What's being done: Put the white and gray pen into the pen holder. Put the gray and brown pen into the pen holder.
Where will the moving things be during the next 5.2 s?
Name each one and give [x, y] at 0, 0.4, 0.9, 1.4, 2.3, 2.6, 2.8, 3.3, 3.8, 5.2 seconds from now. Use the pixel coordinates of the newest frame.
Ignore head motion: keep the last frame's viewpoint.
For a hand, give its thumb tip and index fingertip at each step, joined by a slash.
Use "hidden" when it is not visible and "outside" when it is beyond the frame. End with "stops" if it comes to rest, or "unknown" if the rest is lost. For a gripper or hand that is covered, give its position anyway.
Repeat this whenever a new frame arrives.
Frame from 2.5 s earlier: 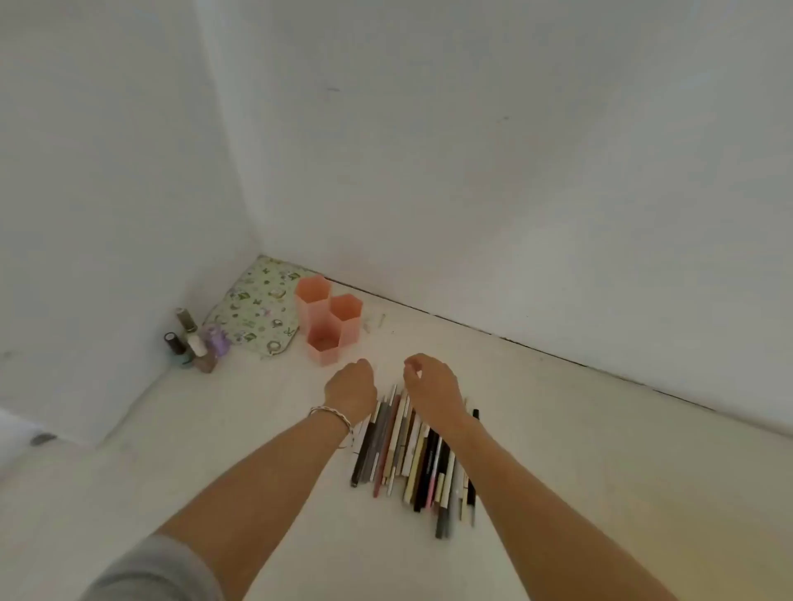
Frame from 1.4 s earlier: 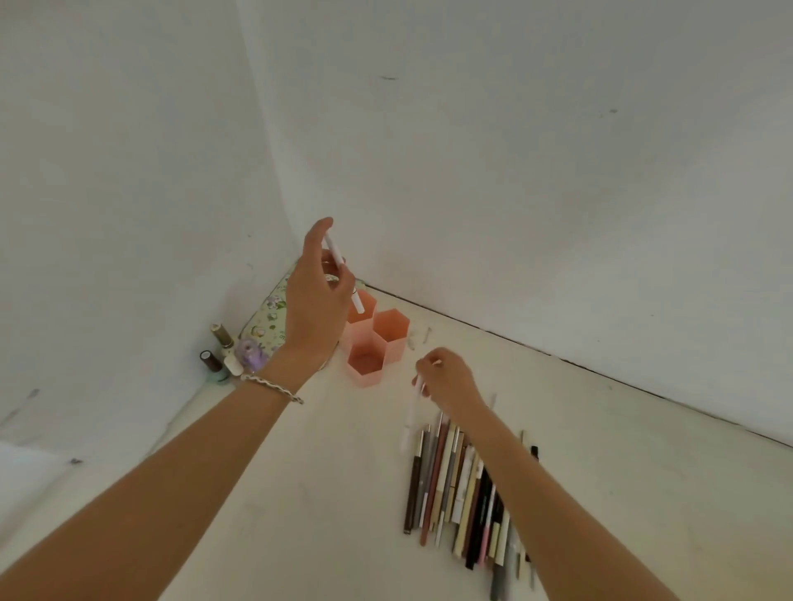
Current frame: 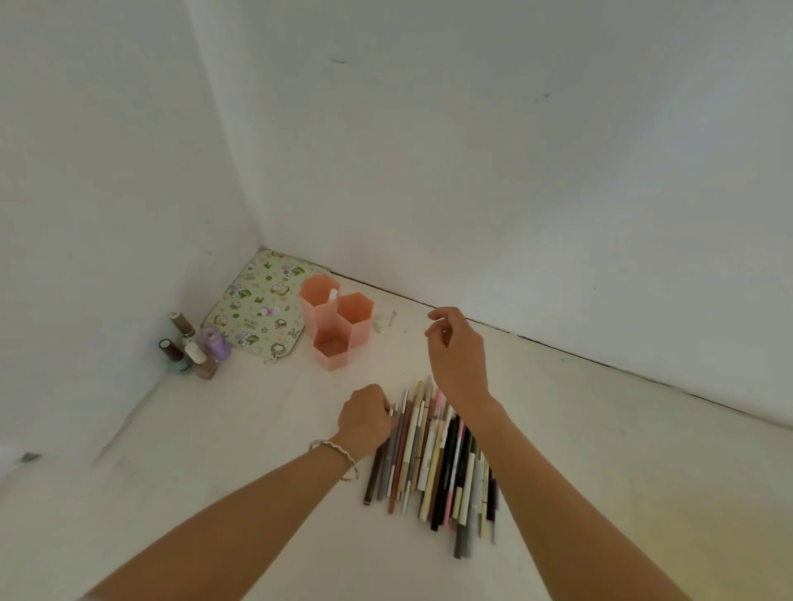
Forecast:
dark gray-brown pen: [375, 465] [364, 381] [303, 244] [322, 298] [322, 298] [322, 298] [322, 298] [322, 298] hidden hidden
gray pen: [388, 456] [385, 457] [399, 336] [360, 248] [312, 291] [312, 291] [312, 291] [312, 291] hidden hidden
thin gray pen with silver ends: hidden hidden [398, 437] [398, 437] [395, 462] [403, 449] [398, 404] [367, 381] [294, 235] hidden
reddish-brown pen: [400, 459] [400, 459] [400, 459] [400, 459] [400, 459] [400, 459] [400, 459] [390, 483] [405, 314] hidden
beige pen with tan ends: hidden hidden hidden hidden hidden hidden hidden hidden [375, 430] [370, 398]
left hand: [394, 415]/[385, 407] [369, 335]/[363, 329] [288, 213]/[279, 201] [252, 274]/[257, 253] [408, 405]/[401, 396] [415, 411]/[410, 422] [400, 367]/[396, 363] [367, 333]/[362, 330] [279, 210]/[270, 181] [362, 404]/[351, 403]
right hand: [440, 330]/[428, 320] [399, 404]/[406, 413] [427, 300]/[420, 305] [385, 235]/[388, 221] [455, 323]/[442, 310] [465, 350]/[453, 337] [460, 357]/[448, 344] [408, 427]/[403, 423] [418, 287]/[428, 268] [473, 345]/[462, 333]

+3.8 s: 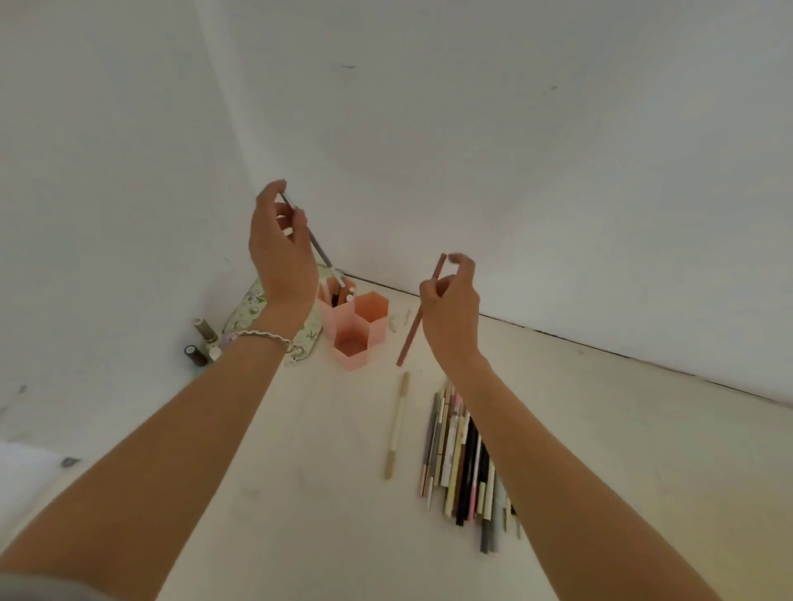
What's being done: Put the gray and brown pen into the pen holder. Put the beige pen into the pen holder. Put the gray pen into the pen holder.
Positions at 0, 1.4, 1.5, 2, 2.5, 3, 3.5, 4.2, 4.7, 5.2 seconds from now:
beige pen with tan ends: [396, 425] [389, 394] [407, 354] [405, 354] [324, 257] [340, 277] hidden hidden hidden hidden
beige pen with gold bands: hidden hidden hidden [427, 440] [463, 319] [427, 260] hidden hidden hidden hidden
gray pen with silver ends: [430, 434] [430, 434] [430, 434] [430, 434] [430, 434] [430, 434] [430, 434] [361, 411] [386, 390] [394, 331]
gray pen with pinkish cap: hidden hidden hidden hidden [339, 425] [339, 425] [339, 425] [339, 425] [339, 425] [407, 431]
left hand: [294, 213]/[284, 186] [381, 401]/[370, 400] [400, 375]/[397, 379] [409, 352]/[411, 346] [318, 244]/[278, 198] [291, 257]/[286, 234] [288, 308]/[288, 302] [355, 409]/[342, 395] [391, 350]/[381, 356] [382, 284]/[373, 246]
right hand: [432, 283]/[442, 264] [489, 338]/[478, 327] [478, 365]/[470, 364] [434, 417]/[440, 411] [465, 316]/[509, 275] [428, 260]/[469, 226] [370, 276]/[376, 248] [476, 336]/[471, 312] [466, 354]/[455, 341] [405, 411]/[405, 377]

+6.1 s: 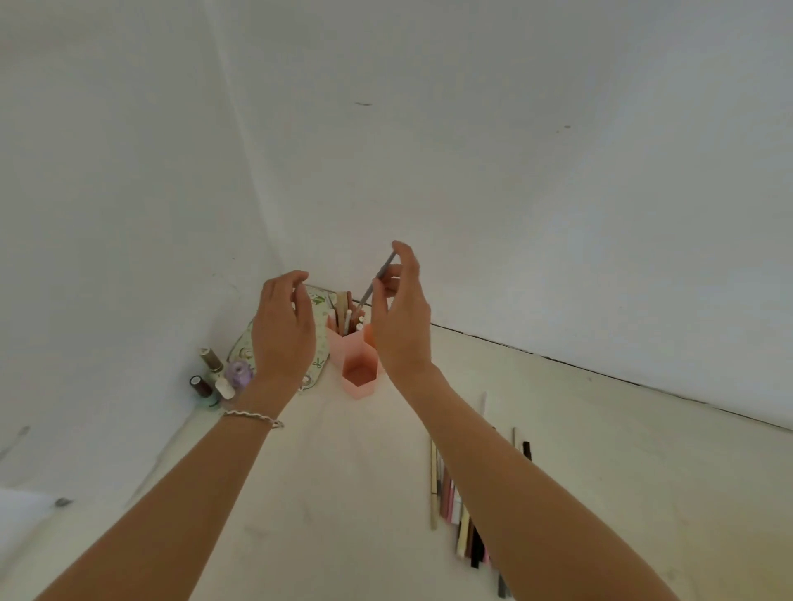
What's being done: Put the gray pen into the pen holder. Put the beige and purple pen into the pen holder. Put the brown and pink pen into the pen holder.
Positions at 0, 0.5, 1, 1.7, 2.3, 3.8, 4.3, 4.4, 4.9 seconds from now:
slim beige pen: [434, 483] [434, 483] [434, 497] [424, 372] hidden hidden hidden hidden hidden
slim purple pen: [450, 446] [450, 446] [450, 446] [446, 438] [444, 291] hidden hidden hidden hidden
rosy brown pen: [445, 492] [445, 492] [445, 492] [445, 492] [445, 492] [446, 430] [428, 386] [412, 364] [395, 347]
pink and silver pen: [456, 470] [456, 470] [456, 470] [456, 470] [456, 470] [456, 470] [446, 461] [444, 458] [460, 374]
left hand: [296, 287]/[304, 275] [404, 375]/[408, 373] [438, 428]/[422, 423] [412, 336]/[407, 303] [338, 293]/[336, 275] [435, 406]/[426, 388] [408, 351]/[406, 324] [391, 331]/[385, 305] [377, 319]/[363, 290]
right hand: [381, 280]/[392, 244] [452, 314]/[442, 286] [488, 374]/[474, 351] [445, 393]/[453, 408] [468, 282]/[472, 267] [508, 379]/[497, 367] [456, 394]/[451, 388] [446, 388]/[448, 381] [467, 334]/[469, 320]

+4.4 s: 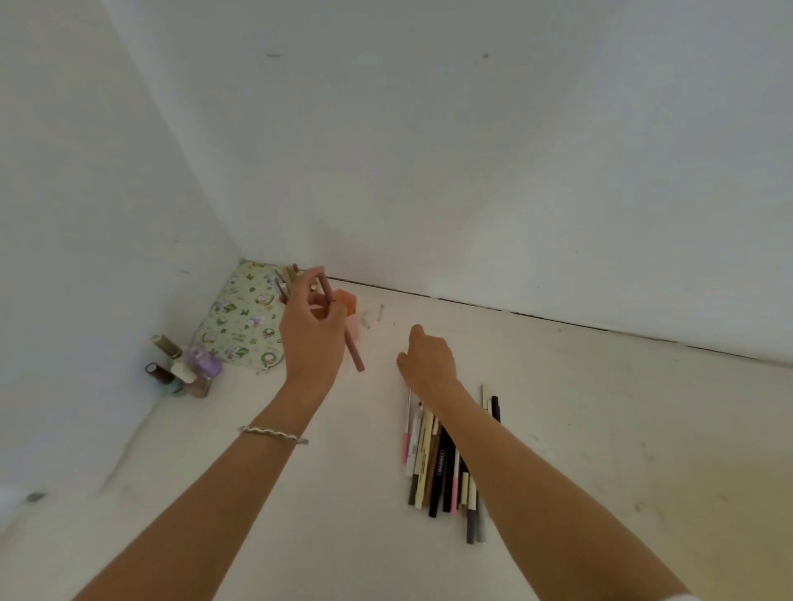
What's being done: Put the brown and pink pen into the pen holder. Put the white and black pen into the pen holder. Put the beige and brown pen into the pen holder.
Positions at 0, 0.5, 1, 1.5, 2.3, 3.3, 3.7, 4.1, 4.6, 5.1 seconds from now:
rosy brown pen: [343, 325] [326, 310] hidden hidden hidden hidden hidden hidden hidden hidden
pink and silver pen: [408, 419] [411, 334] [343, 246] [285, 291] [285, 291] hidden hidden hidden hidden hidden
white pencil with dark tip: [414, 441] [414, 441] [414, 441] [414, 441] [400, 349] hidden hidden hidden hidden hidden
slim white pen: hidden hidden hidden [441, 373] [441, 373] [358, 263] [300, 278] hidden hidden hidden
cream pen with dark gray cap: [418, 467] [418, 467] [418, 467] [418, 467] [418, 467] [418, 467] [418, 467] [372, 471] [360, 349] [237, 271]
light brown pencil: hidden hidden hidden hidden [423, 423] [423, 423] [423, 423] [423, 423] [416, 428] [447, 304]
left hand: [338, 297]/[328, 271] [321, 286]/[303, 257] [281, 284]/[281, 268] [295, 330]/[301, 313] [405, 347]/[397, 348] [274, 295]/[265, 268] [251, 325]/[251, 291] [396, 414]/[378, 396] [366, 324]/[362, 304] [233, 260]/[209, 230]
right hand: [411, 352]/[414, 345] [422, 294]/[423, 281] [382, 226]/[385, 204] [329, 279]/[317, 257] [469, 331]/[465, 322] [385, 239]/[387, 219] [312, 268]/[303, 258] [413, 288]/[396, 266] [424, 376]/[436, 384] [475, 265]/[475, 259]

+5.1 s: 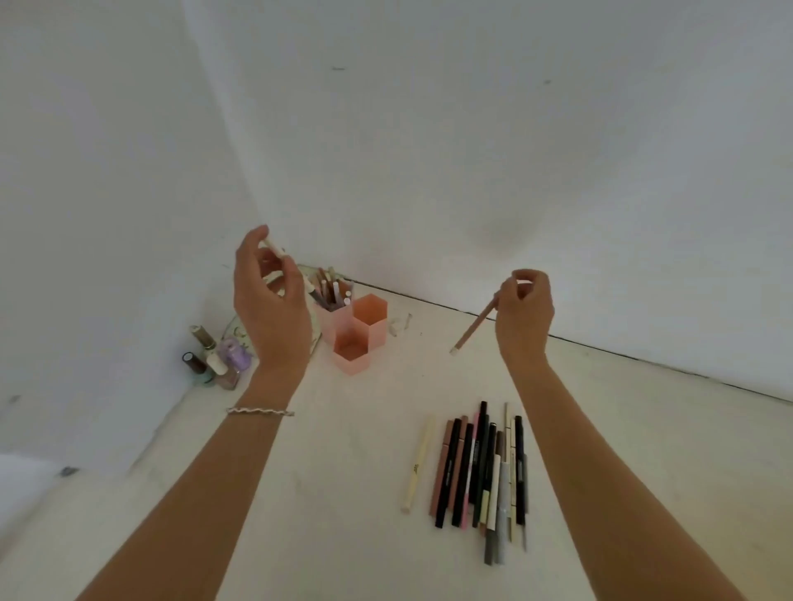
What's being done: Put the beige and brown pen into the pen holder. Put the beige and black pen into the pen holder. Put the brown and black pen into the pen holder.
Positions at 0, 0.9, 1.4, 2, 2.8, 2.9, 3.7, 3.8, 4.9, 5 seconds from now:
light brown pencil: [480, 320] [342, 283] hidden hidden hidden hidden hidden hidden hidden hidden
pale yellow-beige pen: [419, 465] [419, 465] [423, 426] [428, 376] [334, 284] [318, 272] hidden hidden hidden hidden
black pen: [477, 452] [477, 452] [477, 452] [478, 458] [498, 299] [484, 294] [342, 269] [339, 277] [336, 297] [336, 297]
brown pen: [441, 468] [441, 468] [441, 468] [441, 468] [441, 468] [441, 468] [441, 468] [441, 468] [405, 395] [401, 395]
left hand: [282, 261]/[263, 230] [275, 312]/[274, 281] [426, 430]/[424, 402] [424, 363]/[422, 321] [319, 270]/[292, 236] [301, 257]/[281, 227] [262, 283]/[256, 252] [261, 293]/[257, 263] [407, 377]/[402, 346] [403, 379]/[400, 349]
right hand: [513, 283]/[513, 278] [345, 290]/[341, 285] [486, 315]/[470, 299] [488, 400]/[493, 406] [538, 265]/[544, 256] [529, 266]/[533, 259] [358, 251]/[359, 242] [348, 266]/[347, 261] [445, 417]/[470, 425] [440, 419]/[459, 425]

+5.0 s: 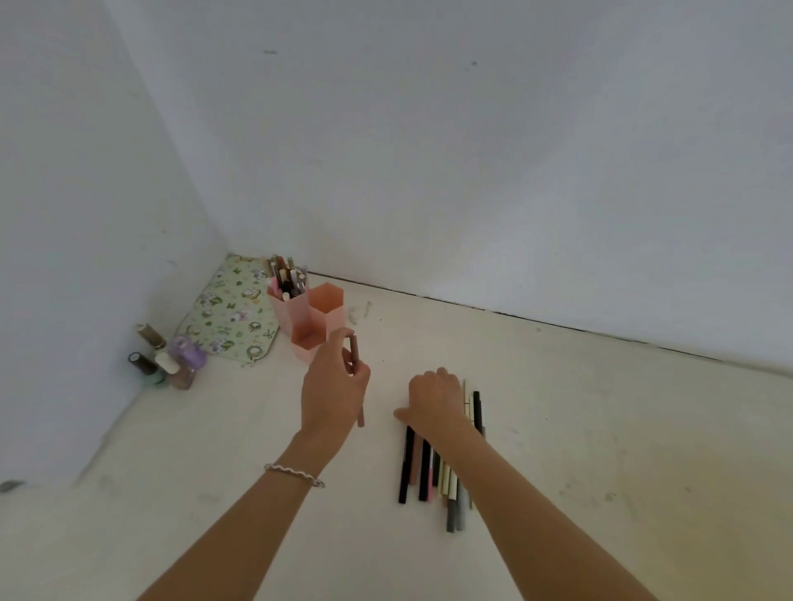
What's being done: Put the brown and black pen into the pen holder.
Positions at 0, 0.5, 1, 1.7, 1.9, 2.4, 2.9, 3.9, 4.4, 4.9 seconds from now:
brown pen: [357, 378] [327, 285] [331, 279] stops
black pen with white lettering: [406, 459] [417, 321] [366, 259] [341, 288] stops
brown pen: [416, 461] [416, 461] [416, 461] [410, 460] [407, 374] [386, 350] [359, 343] hidden hidden hidden
black pen: [425, 468] [425, 468] [425, 468] [425, 468] [425, 468] [425, 468] [415, 454] [394, 287] [322, 292] [322, 292]
left hand: [361, 364]/[356, 334] [323, 271]/[313, 248] [291, 269]/[297, 241] [418, 403]/[410, 400] [410, 378]/[402, 373] [387, 355]/[384, 343] [360, 324]/[357, 301] [311, 265]/[310, 245] [304, 294]/[309, 277] [435, 404]/[423, 408]
right hand: [401, 401]/[419, 405] [443, 292]/[439, 291] [391, 249]/[393, 240] [478, 302]/[468, 287] [470, 337]/[459, 333] [423, 404]/[436, 411] [409, 402]/[413, 407] [409, 277]/[424, 254] [361, 290]/[353, 266] [494, 326]/[479, 312]

